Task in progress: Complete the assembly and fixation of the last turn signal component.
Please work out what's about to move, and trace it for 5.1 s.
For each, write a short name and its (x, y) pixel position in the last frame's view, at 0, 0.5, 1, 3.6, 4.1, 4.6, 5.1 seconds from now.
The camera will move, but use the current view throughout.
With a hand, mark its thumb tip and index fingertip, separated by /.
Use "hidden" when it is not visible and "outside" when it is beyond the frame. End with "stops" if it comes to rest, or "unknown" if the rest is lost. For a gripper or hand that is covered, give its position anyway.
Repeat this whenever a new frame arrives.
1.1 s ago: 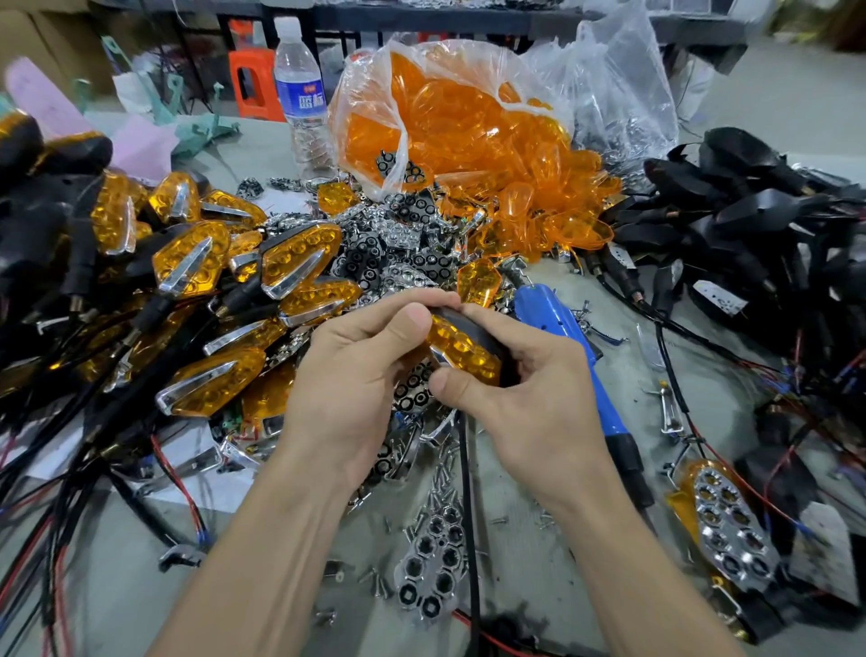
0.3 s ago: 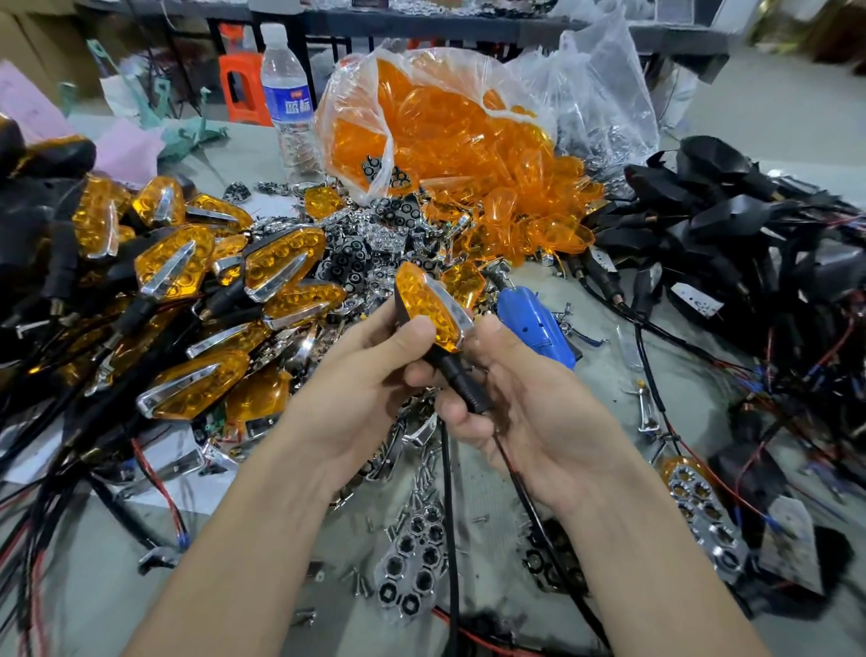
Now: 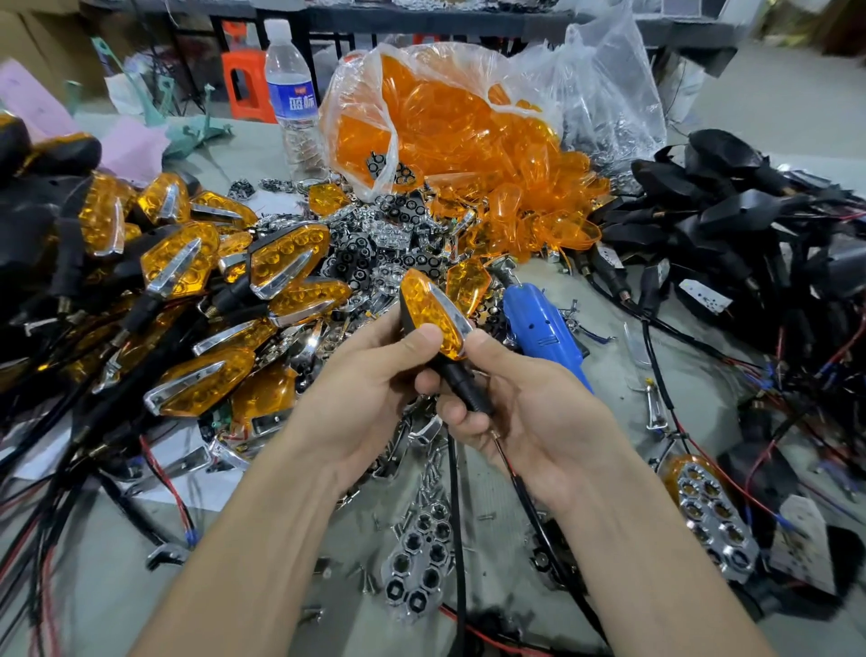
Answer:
amber and black turn signal with cable: (436, 318) (425, 307) (435, 317) (386, 319) (400, 336) (432, 339) (445, 352)
left hand: (451, 336)/(459, 325) (439, 306)/(451, 323) (428, 307)/(447, 321) (419, 335)/(390, 276) (434, 368)/(424, 336) (461, 384)/(462, 326) (482, 391)/(480, 333)
right hand: (461, 339)/(419, 353) (453, 335)/(414, 352) (433, 348)/(413, 349) (492, 361)/(469, 336) (471, 420)/(459, 420) (486, 357)/(475, 358) (481, 344)/(483, 348)

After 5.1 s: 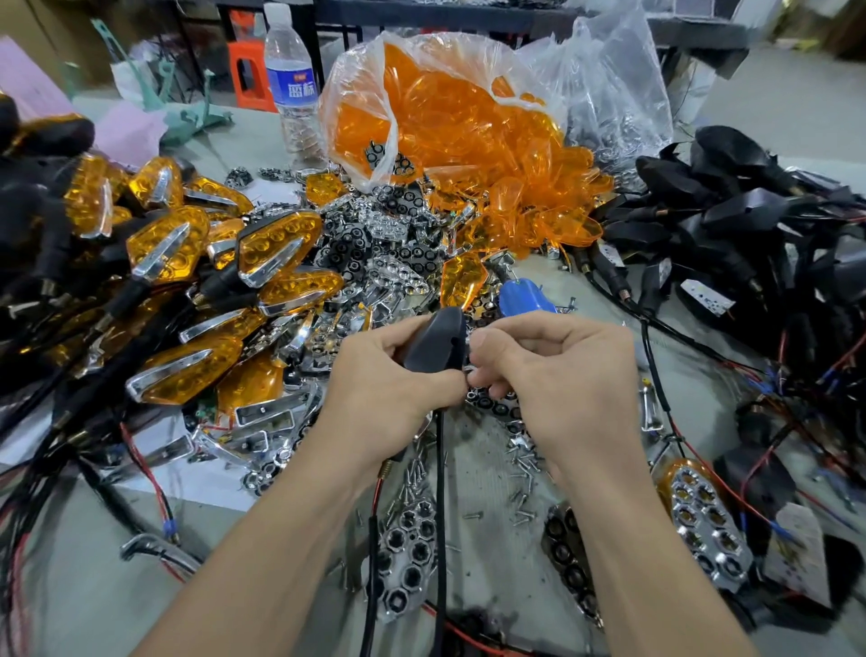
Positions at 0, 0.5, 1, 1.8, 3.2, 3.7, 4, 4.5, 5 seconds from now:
amber and black turn signal with cable: (436, 345) (437, 346) (435, 337) (384, 314) (387, 344) (392, 344) (354, 322) (351, 287) (260, 259)
blue electric screwdriver: (525, 301) (525, 301) (525, 301) (648, 221) hidden hidden hidden (572, 348) (463, 328)
left hand: (472, 387)/(473, 327) (476, 383)/(473, 324) (462, 384)/(467, 347) (422, 351)/(420, 318) (429, 370)/(427, 341) (436, 371)/(420, 316) (402, 346)/(388, 316) (393, 299)/(376, 210) (293, 293)/(289, 192)
right hand: (474, 339)/(475, 343) (461, 341)/(466, 348) (486, 294)/(495, 370) (608, 229)/(611, 236) unknown

